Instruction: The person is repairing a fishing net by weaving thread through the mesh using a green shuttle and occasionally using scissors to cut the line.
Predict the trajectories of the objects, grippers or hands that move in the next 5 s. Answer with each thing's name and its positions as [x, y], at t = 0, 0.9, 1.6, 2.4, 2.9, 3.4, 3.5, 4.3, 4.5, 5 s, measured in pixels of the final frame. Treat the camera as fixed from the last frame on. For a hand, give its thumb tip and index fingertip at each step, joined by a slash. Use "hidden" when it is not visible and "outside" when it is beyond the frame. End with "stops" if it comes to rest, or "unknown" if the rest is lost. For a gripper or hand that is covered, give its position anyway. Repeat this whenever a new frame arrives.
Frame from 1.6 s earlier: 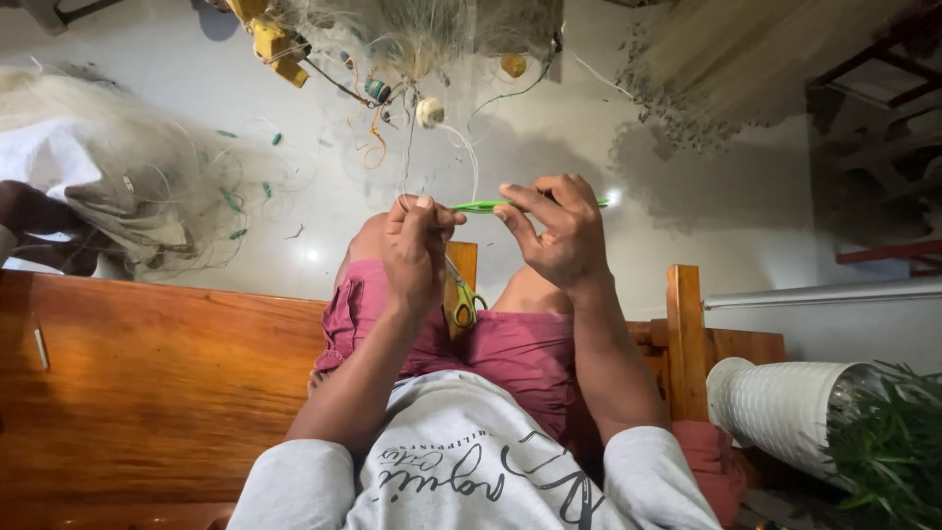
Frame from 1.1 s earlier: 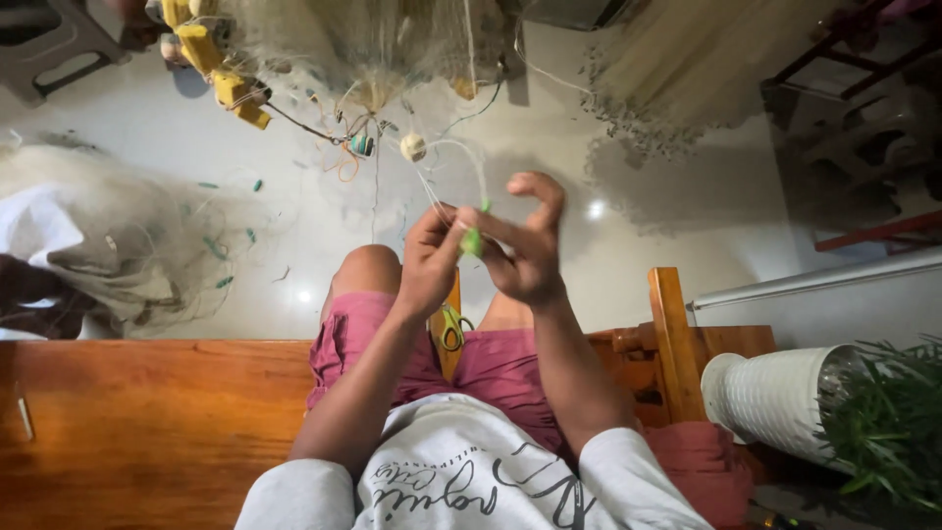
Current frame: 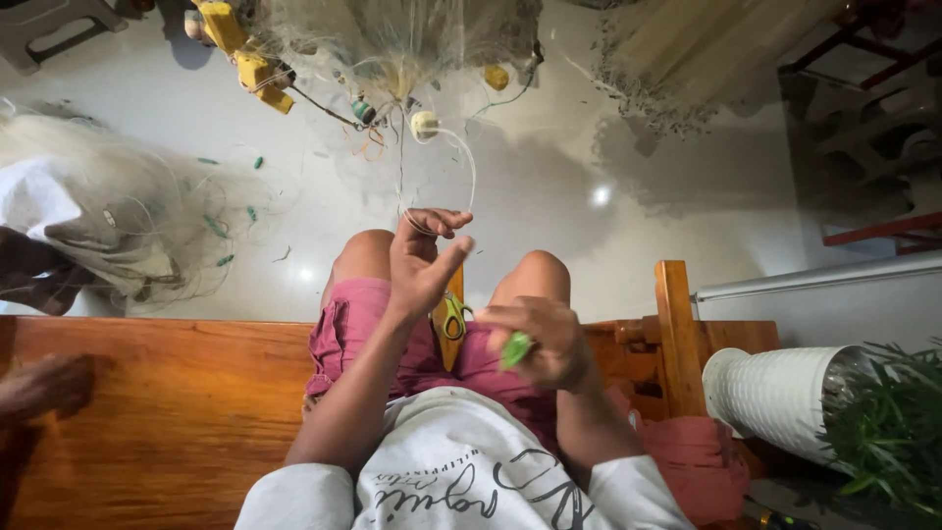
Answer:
green netting shuttle: [515, 350] [444, 228] [512, 290] [489, 339] [427, 316] [389, 263] [390, 260] [406, 271] [411, 274] [413, 275]
scissors with yellow-green handles: [452, 317] [452, 317] [452, 317] [452, 317] [450, 303] [448, 293] [449, 295] [534, 258] [526, 258] [501, 225]
fishing net with floats: [390, 52] [356, 44] [345, 28] [367, 56] [376, 60] [343, 38] [343, 38] [336, 40] [346, 46] [352, 48]
left hand: [473, 238]/[444, 232] [460, 209]/[469, 219] [443, 207]/[422, 220] [459, 272]/[435, 245] [414, 267]/[415, 251] [362, 213]/[363, 213] [361, 210]/[363, 209] [392, 218]/[391, 217] [398, 219]/[395, 219] [408, 221]/[400, 221]
right hand: [497, 359]/[479, 320] [458, 237]/[460, 199] [494, 298]/[487, 284] [468, 358]/[460, 328] [431, 329]/[431, 285] [462, 320]/[461, 306] [462, 323]/[462, 306] [509, 272]/[543, 246] [515, 265]/[537, 234] [525, 232]/[517, 206]

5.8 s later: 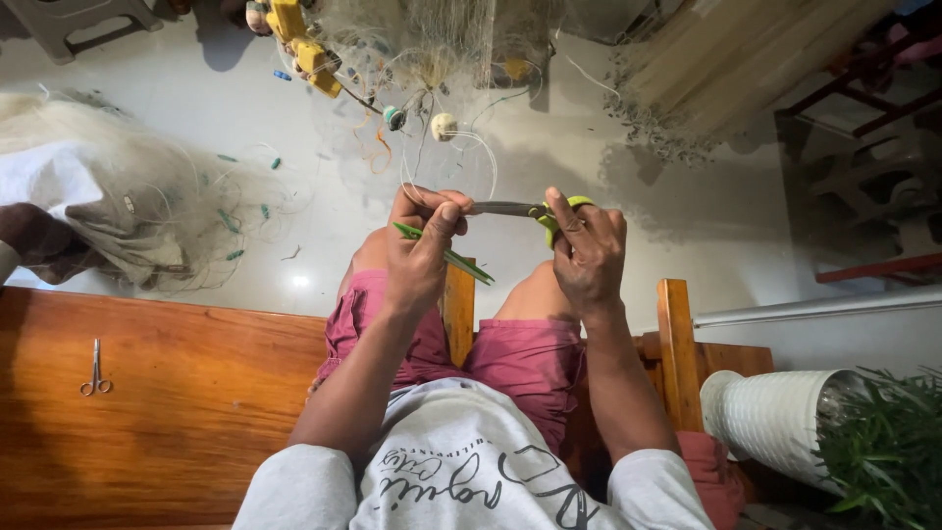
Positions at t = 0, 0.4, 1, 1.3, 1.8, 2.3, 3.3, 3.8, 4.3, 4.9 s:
green netting shuttle: [446, 255] [446, 256] [425, 253] [363, 232] [346, 207] [430, 225] [518, 248] [513, 344] [494, 347] [610, 256]
scissors with yellow-green handles: [536, 212] [534, 212] [531, 224] [469, 319] [438, 346] [460, 328] [460, 328] [461, 340] [517, 299] [603, 236]
fishing net with floats: [419, 44] [420, 47] [409, 44] [406, 30] [421, 7] [425, 8] [421, 4] [427, 1] [434, 0] [438, 12]
left hand: [453, 204]/[446, 206] [456, 206]/[449, 209] [414, 194]/[409, 200] [305, 173]/[311, 175] [262, 163]/[279, 155] [371, 190]/[380, 182] [490, 208]/[487, 195] [544, 135]/[563, 130] [515, 148]/[549, 141] [467, 157]/[488, 166]
right hand: [568, 223]/[552, 194] [565, 221]/[548, 194] [530, 242]/[542, 209] [494, 335]/[479, 305] [469, 359]/[447, 332] [479, 279]/[472, 269] [515, 255]/[507, 237] [471, 356]/[467, 329] [454, 353]/[462, 346] [576, 255]/[612, 227]

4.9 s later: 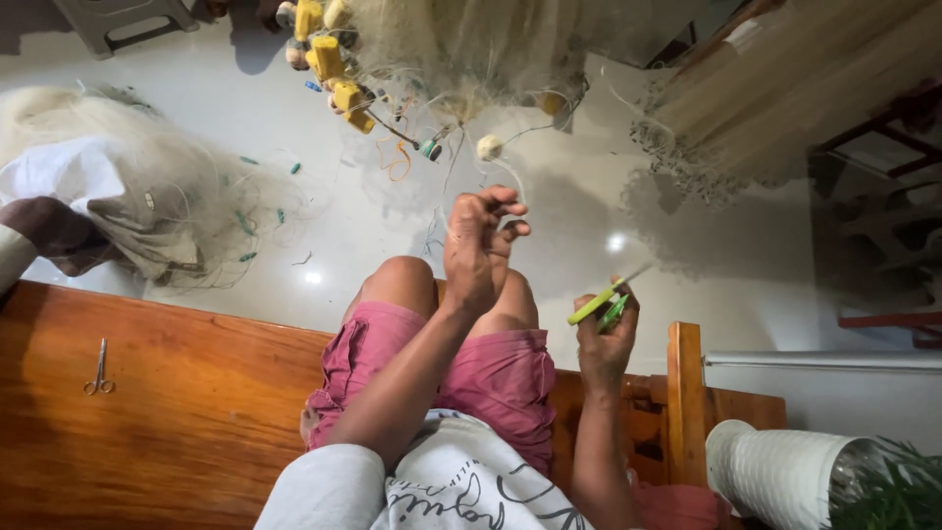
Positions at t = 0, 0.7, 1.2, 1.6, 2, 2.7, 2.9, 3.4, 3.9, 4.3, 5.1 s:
green netting shuttle: [614, 311] [565, 250] [569, 253] [576, 253] [579, 256] [569, 251] [567, 250] [563, 249] [585, 251] [554, 275] [492, 322]
scissors with yellow-green handles: [606, 296] [549, 228] [553, 234] [557, 234] [560, 232] [552, 230] [551, 229] [548, 227] [571, 229] [534, 266] [439, 393]
fishing net with floats: [449, 62] [440, 62] [411, 58] [404, 57] [416, 65] [441, 73] [439, 73] [447, 73] [446, 79] [455, 82] [441, 89]
left hand: [469, 207]/[491, 217] [461, 214]/[440, 223] [486, 190]/[437, 202] [501, 184]/[448, 194] [471, 199]/[444, 209] [459, 211]/[437, 218] [463, 212]/[440, 219] [470, 211]/[444, 222] [443, 208]/[422, 215] [422, 207]/[405, 217] [473, 217]/[445, 230]
right hand: [579, 305]/[618, 280] [547, 249]/[567, 214] [547, 254]/[570, 216] [549, 253]/[575, 215] [553, 252]/[579, 213] [550, 245]/[568, 211] [549, 246]/[569, 212] [548, 240]/[564, 205] [559, 243]/[582, 209] [536, 290]/[543, 243] [489, 352]/[491, 332]

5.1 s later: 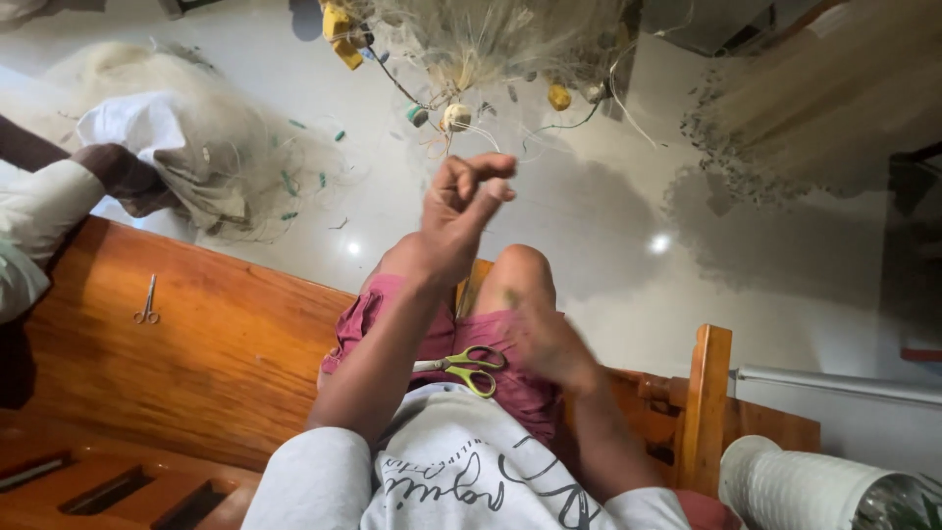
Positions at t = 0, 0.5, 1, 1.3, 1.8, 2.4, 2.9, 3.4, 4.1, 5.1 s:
green netting shuttle: [514, 299] [577, 198] [612, 171] [694, 188] [717, 204] [642, 149] [731, 149] [689, 188] [549, 216] [595, 199]
fishing net with floats: [483, 47] [456, 55] [428, 49] [431, 45] [448, 53] [486, 52] [480, 50] [469, 43] [454, 35] [476, 30]
left hand: [503, 184]/[473, 195] [586, 236]/[536, 203] [537, 205]/[487, 194] [501, 196]/[454, 191] [477, 190]/[438, 184] [454, 173]/[417, 174] [462, 180]/[424, 179] [474, 184]/[439, 187] [524, 205]/[491, 206] [501, 188]/[465, 190]
right hand: [507, 328]/[511, 308] [578, 224]/[574, 178] [634, 173]/[629, 162] [737, 193]/[720, 160] [760, 204]/[747, 162] [664, 134]/[641, 132] [762, 142]/[732, 134] [647, 196]/[664, 162] [545, 204]/[534, 193] [582, 186]/[576, 184]

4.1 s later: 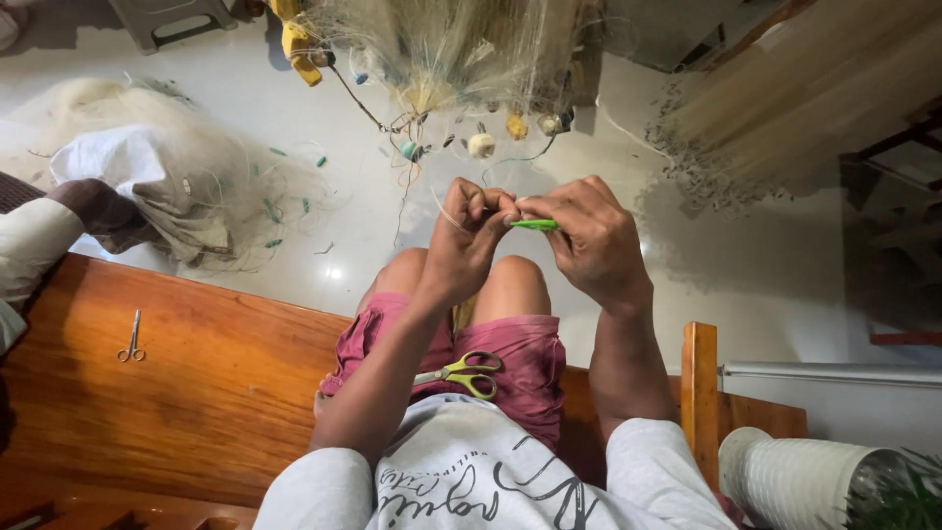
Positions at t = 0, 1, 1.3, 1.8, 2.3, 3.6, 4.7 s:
green netting shuttle: [537, 224] [579, 206] [577, 204] [537, 215] [550, 188] [523, 170] [556, 157]
fishing net with floats: [439, 62] [459, 57] [464, 58] [477, 63] [476, 64] [443, 66] [443, 56]
left hand: [512, 216]/[481, 218] [489, 201]/[455, 204] [494, 202]/[460, 209] [495, 210]/[462, 215] [471, 190]/[446, 204] [468, 182]/[430, 203] [472, 169]/[427, 191]
right hand: [532, 213]/[522, 203] [566, 194]/[561, 193] [553, 206]/[557, 182] [511, 218]/[512, 199] [514, 186]/[513, 185] [481, 177]/[479, 178] [503, 141]/[510, 144]

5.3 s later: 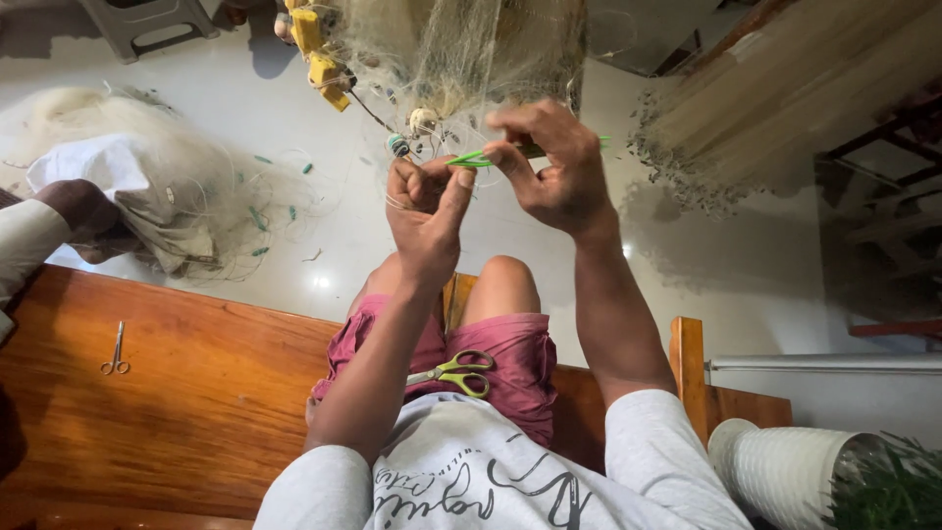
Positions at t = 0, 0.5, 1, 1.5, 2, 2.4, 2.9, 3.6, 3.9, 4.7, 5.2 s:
green netting shuttle: [518, 153] [475, 301] [532, 219] [757, 261] [533, 157] [528, 167] [479, 155] [480, 153] [479, 153] [477, 151] [506, 167]
left hand: [469, 171]/[425, 193] [478, 171]/[438, 189] [479, 165]/[434, 182] [452, 145]/[409, 169] [452, 147]/[413, 171] [453, 152]/[411, 174] [454, 151]/[412, 176] [451, 141]/[410, 168] [451, 141]/[409, 166] [456, 144]/[415, 170] [469, 159]/[430, 180]
right hand: [484, 146]/[487, 130] [459, 319]/[442, 331] [545, 221]/[542, 207] [806, 322]/[854, 292] [517, 154]/[506, 143] [499, 161]/[486, 151] [496, 156]/[482, 147] [496, 155]/[481, 147] [495, 154]/[482, 149] [494, 147]/[479, 140] [510, 175]/[493, 160]

